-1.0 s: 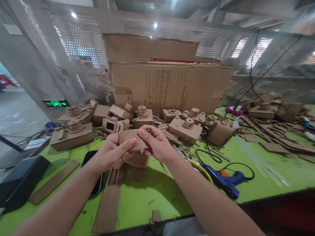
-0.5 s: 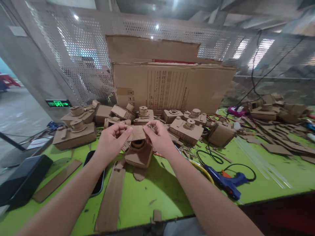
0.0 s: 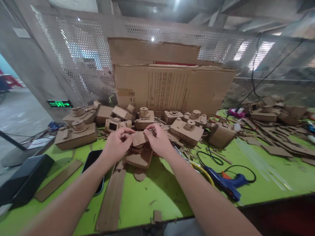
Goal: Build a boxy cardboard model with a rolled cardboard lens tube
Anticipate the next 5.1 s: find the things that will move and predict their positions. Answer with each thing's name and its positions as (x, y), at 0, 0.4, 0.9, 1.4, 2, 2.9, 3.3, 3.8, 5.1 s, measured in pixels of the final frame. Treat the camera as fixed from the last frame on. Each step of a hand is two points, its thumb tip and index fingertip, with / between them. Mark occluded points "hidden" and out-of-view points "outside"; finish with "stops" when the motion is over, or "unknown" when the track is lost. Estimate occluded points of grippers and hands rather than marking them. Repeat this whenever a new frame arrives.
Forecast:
left hand: (136, 136)/(135, 135) (132, 136)/(132, 135) (141, 140)/(140, 134) (142, 146)/(139, 135) (136, 136)/(140, 134) (136, 137)/(139, 134) (139, 148)/(141, 139) (142, 147)/(140, 141) (139, 140)/(137, 134)
right hand: (146, 130)/(146, 130) (143, 132)/(142, 133) (142, 134)/(141, 134) (141, 134)/(140, 135) (145, 130)/(143, 132) (139, 134)/(139, 134) (139, 134)/(140, 134) (139, 134)/(140, 134) (230, 173)/(213, 166)

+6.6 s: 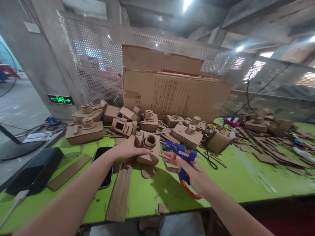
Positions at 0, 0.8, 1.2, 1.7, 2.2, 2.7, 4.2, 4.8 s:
boxy cardboard camera model with lens tube: (150, 148) (158, 147) (158, 147) (159, 147) (159, 146) (159, 143) (158, 146) (159, 143)
small flat cardboard piece: (139, 139) (146, 141) (146, 141) (146, 141) (145, 140) stops
blue hot glue gun: (181, 153) (186, 156) (186, 156) (191, 155) (194, 156) (192, 160) (187, 158) (188, 162)
right hand: (175, 156)/(167, 156) (179, 160)/(185, 171) (177, 161)/(188, 174) (182, 159)/(192, 173) (185, 161)/(196, 174) (182, 167)/(195, 180) (180, 162)/(185, 175) (179, 166)/(190, 180)

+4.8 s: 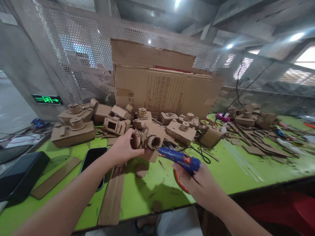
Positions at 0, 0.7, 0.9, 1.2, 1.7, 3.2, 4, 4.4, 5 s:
boxy cardboard camera model with lens tube: (152, 142) (152, 141) (152, 141) (152, 141) (152, 142) (148, 150) (144, 151) stops
small flat cardboard piece: (136, 138) (136, 138) (136, 138) (137, 138) (137, 139) (141, 139) (146, 136) (145, 137) (140, 138)
blue hot glue gun: (181, 159) (187, 156) (186, 156) (181, 160) (181, 162) (199, 175) (195, 177) stops
left hand: (144, 150)/(135, 140) (143, 150)/(135, 139) (143, 150)/(134, 139) (144, 150)/(135, 140) (144, 150)/(135, 140) (149, 148)/(141, 129) (141, 134)/(139, 134) (142, 137)/(137, 136) (141, 137)/(138, 140)
right hand: (172, 164)/(183, 177) (178, 161)/(188, 176) (179, 160)/(180, 170) (175, 162)/(178, 171) (173, 164)/(183, 178) (187, 157)/(181, 152) (154, 128)/(154, 133) (152, 127)/(152, 133) (144, 140)/(141, 136)

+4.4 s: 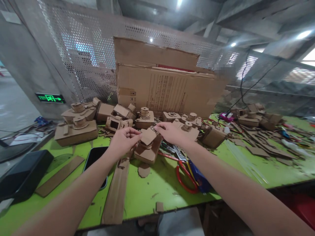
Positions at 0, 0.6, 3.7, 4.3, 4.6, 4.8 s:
boxy cardboard camera model with lens tube: (147, 150) (147, 150) (150, 139) (152, 124) (155, 126) (153, 131)
small flat cardboard piece: (148, 136) (143, 138) (146, 128) (150, 146) (155, 149) (154, 155)
left hand: (145, 136)/(139, 136) (144, 136)/(141, 139) (145, 129)/(140, 128) (145, 149)/(137, 119) (148, 156)/(139, 121) (146, 163)/(138, 122)
right hand: (155, 126)/(154, 132) (147, 139)/(144, 135) unknown

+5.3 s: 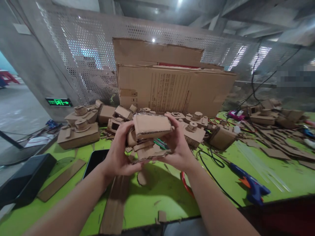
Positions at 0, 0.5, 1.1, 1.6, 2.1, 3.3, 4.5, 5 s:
boxy cardboard camera model with lens tube: (151, 130) (153, 136) (147, 124) (144, 134) (145, 138) (158, 133) (160, 139) (152, 130)
small flat cardboard piece: (153, 155) (153, 161) (148, 144) (124, 125) (125, 129) (146, 149) (147, 153) (147, 152)
scissors with red and yellow handles: (185, 182) (185, 182) (185, 182) (186, 166) (187, 166) (177, 178) (178, 180) (176, 143)
printed cardboard offcut: hidden hidden hidden hidden hidden (161, 145) hidden (161, 179)
left hand: (146, 162)/(136, 124) (147, 169)/(136, 127) (143, 151)/(133, 121) (124, 122)/(139, 126) (127, 126)/(145, 128) (150, 148)/(145, 130) (152, 152)/(148, 132) (148, 151)/(138, 125)
right hand: (152, 158)/(164, 115) (155, 163)/(166, 115) (149, 154)/(165, 111) (185, 177)/(185, 175) (190, 173)/(191, 169) (177, 205)/(173, 168) (184, 192)/(172, 173) (165, 145)/(168, 137)

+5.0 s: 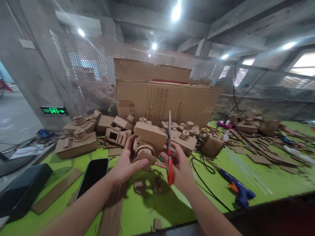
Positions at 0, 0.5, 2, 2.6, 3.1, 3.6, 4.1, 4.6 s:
boxy cardboard camera model with lens tube: (149, 139) (142, 141) (134, 135) (141, 139) (146, 140) (153, 143) (150, 146) (149, 142)
small flat cardboard piece: (145, 159) (143, 159) (133, 154) (137, 159) (142, 162) (145, 168) (147, 171) (138, 149)
scissors with red and yellow handles: (170, 151) (167, 154) (160, 168) (167, 161) (173, 158) (187, 154) (184, 154) (180, 154)
left hand: (145, 158)/(136, 135) (147, 161)/(139, 142) (138, 153)/(133, 134) (137, 155)/(135, 139) (144, 164)/(143, 146) (142, 171)/(146, 157) (142, 172)/(137, 132) (134, 142)/(140, 142)
right hand: (160, 152)/(163, 145) (160, 158)/(162, 146) (152, 172)/(154, 165) (159, 162)/(161, 155) (160, 162)/(165, 151) (166, 160)/(176, 142) (167, 158)/(172, 142) (164, 159)/(169, 146)

